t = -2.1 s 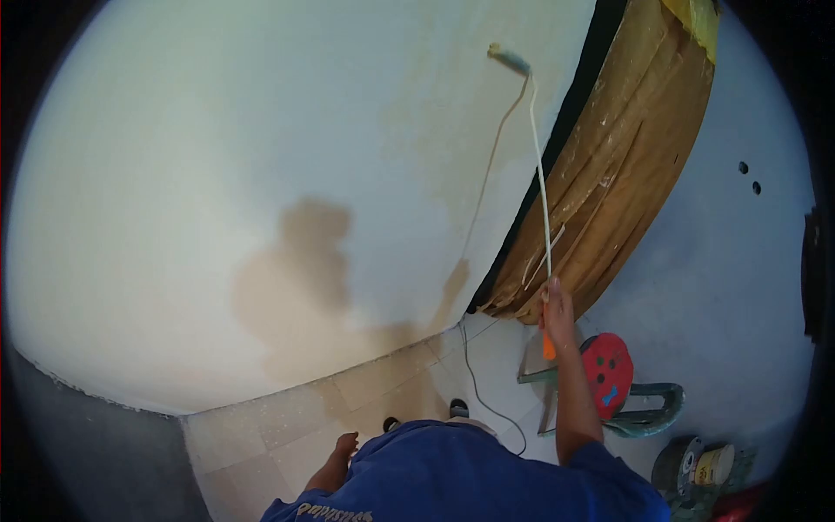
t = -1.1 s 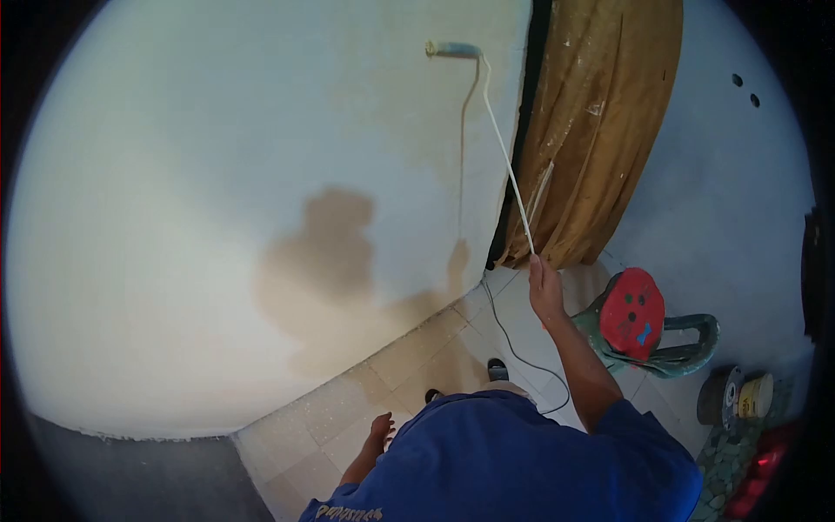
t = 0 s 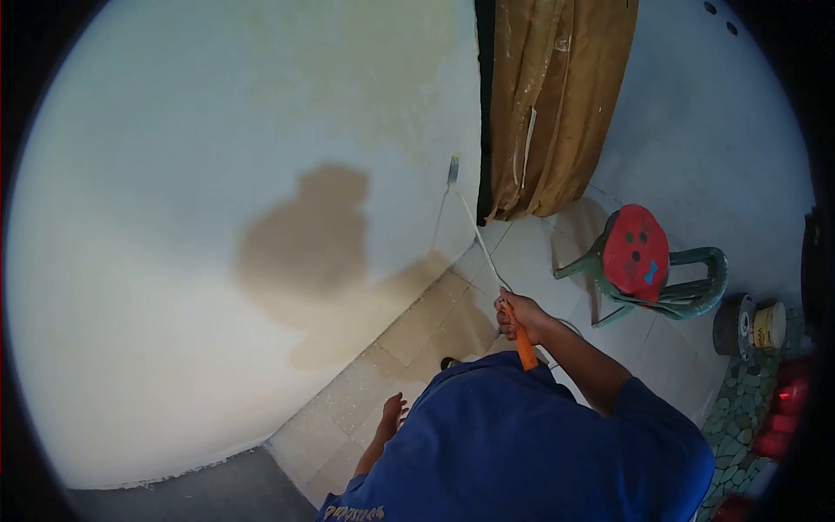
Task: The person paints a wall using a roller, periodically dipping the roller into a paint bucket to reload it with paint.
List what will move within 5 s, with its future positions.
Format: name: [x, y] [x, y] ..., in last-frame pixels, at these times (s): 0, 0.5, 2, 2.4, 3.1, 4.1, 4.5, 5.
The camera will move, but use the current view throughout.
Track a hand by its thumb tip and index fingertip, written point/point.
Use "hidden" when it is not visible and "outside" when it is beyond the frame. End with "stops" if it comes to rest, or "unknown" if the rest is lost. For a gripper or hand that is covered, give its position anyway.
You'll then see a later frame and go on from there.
long paint roller with orange handle: [489, 258] [483, 253] [493, 270] [496, 270] [490, 275] [491, 274] [495, 248] [500, 256]
right hand: [500, 288]/[500, 311] [489, 276]/[488, 297] [497, 291]/[498, 315] [500, 290]/[502, 314] [495, 297]/[497, 320] [494, 294]/[499, 315] [497, 258]/[500, 274] [501, 267]/[504, 283]

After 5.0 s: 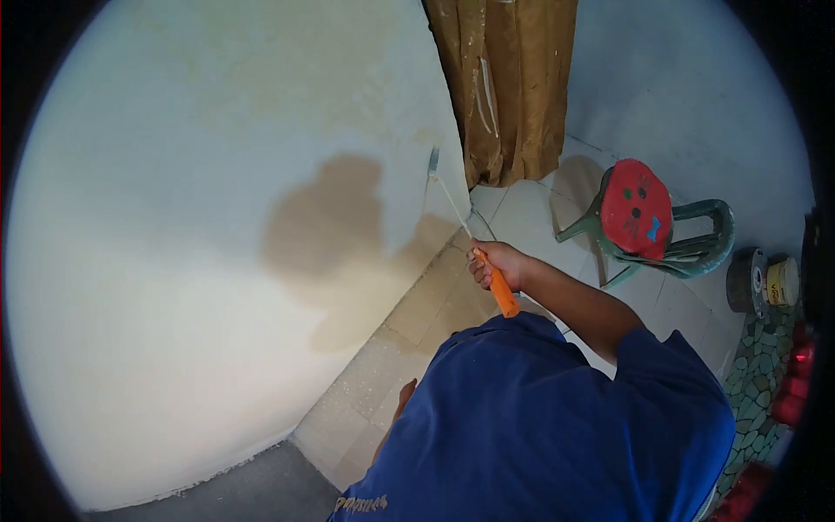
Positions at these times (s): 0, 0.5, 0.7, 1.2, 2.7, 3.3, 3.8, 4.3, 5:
long paint roller with orange handle: [466, 228] [476, 202] [488, 198] [493, 195] [507, 201] [506, 194] [505, 188] stops
left hand: [418, 381]/[412, 375] [424, 350]/[423, 349] [430, 340]/[427, 338] [432, 328]/[430, 329] [450, 322]/[444, 324] [435, 344]/[437, 347] [430, 333]/[429, 337] [430, 328]/[427, 329] [433, 332]/[430, 335]
right hand: [469, 240]/[473, 257] [472, 205]/[475, 215] [483, 205]/[488, 213] [491, 203]/[496, 210] [509, 215]/[516, 222] [509, 203]/[514, 209] [506, 194]/[513, 200] [501, 190]/[506, 194] [496, 192]/[503, 196]

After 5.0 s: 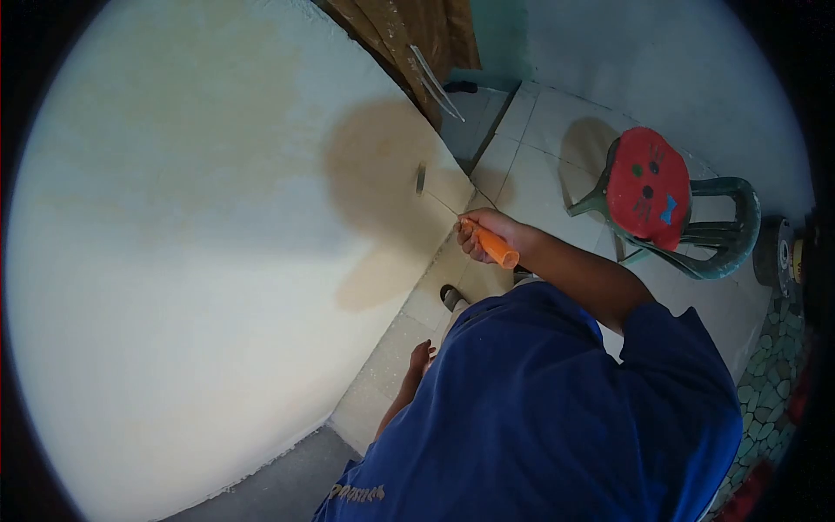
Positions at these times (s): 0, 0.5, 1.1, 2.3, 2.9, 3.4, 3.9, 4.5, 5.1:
long paint roller with orange handle: [458, 215] [448, 223] [461, 213] [469, 227] [386, 224] [374, 366] [417, 517] outside outside
left hand: [427, 340]/[427, 340] [425, 337]/[426, 337] [432, 350]/[428, 344] [438, 337]/[439, 338] [450, 329]/[450, 329] [429, 388]/[434, 382] [429, 502]/[444, 485] outside/[420, 516] outside
right hand: [456, 218]/[461, 225] [446, 228]/[451, 236] [458, 217]/[463, 223] [488, 239]/[492, 254] [517, 296]/[518, 323] [451, 378]/[453, 374] [457, 499]/[450, 493] outside/[422, 515] outside

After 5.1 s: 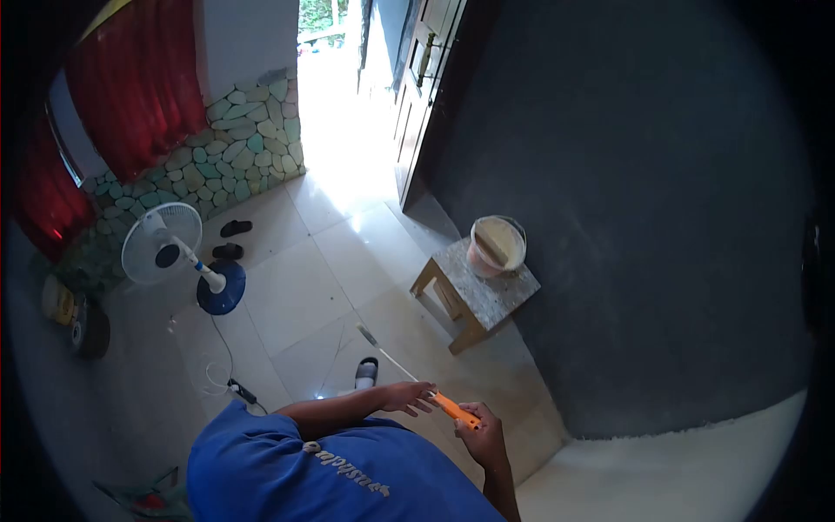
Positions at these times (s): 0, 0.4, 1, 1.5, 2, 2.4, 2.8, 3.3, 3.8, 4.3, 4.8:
long paint roller with orange handle: [412, 377] [466, 266] [574, 186] [549, 196] [531, 185] [529, 170] [522, 169] [514, 171] [511, 162] [515, 153] [528, 168]
left hand: [429, 385]/[434, 394] [438, 279]/[441, 312] [372, 299]/[365, 310] [394, 265]/[388, 275] [390, 245]/[384, 251] [401, 223]/[394, 229] [399, 219]/[394, 226] [389, 212]/[384, 219] [394, 212]/[388, 219] stops
right hand: [456, 424]/[459, 410] [508, 286]/[518, 281] [611, 194]/[614, 197] [564, 197]/[568, 200] [542, 190]/[546, 191] [540, 175]/[546, 179] [534, 174]/[540, 179] [523, 175]/[529, 179] [520, 167]/[528, 170] [528, 154]/[537, 158] [565, 164]/[566, 172]

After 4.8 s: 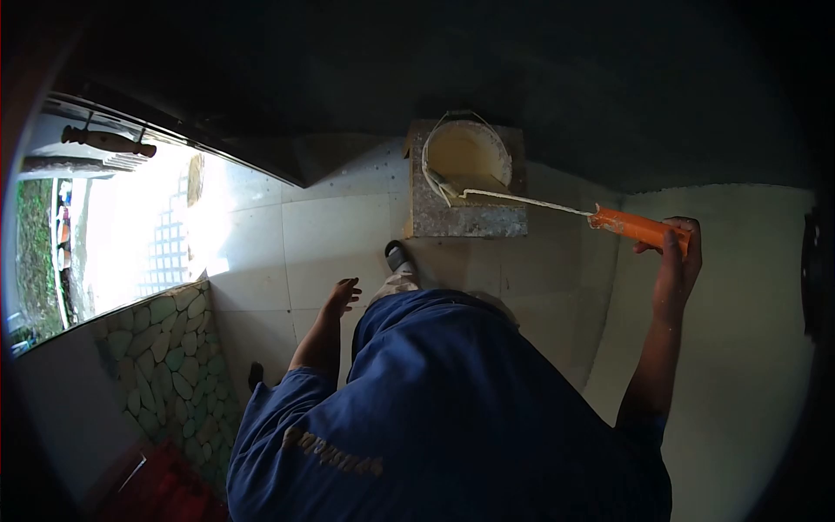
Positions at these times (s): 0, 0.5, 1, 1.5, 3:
long paint roller with orange handle: [564, 209] [573, 269] [642, 385] [571, 428] [713, 246]
left hand: [355, 279]/[353, 280] [391, 300]/[386, 301] [456, 327]/[450, 324] [524, 333]/[516, 326] [592, 214]/[588, 210]
right hand: [669, 230]/[663, 225] [642, 359]/[632, 353] [604, 447]/[611, 430] [559, 429]/[558, 430] [710, 249]/[705, 247]

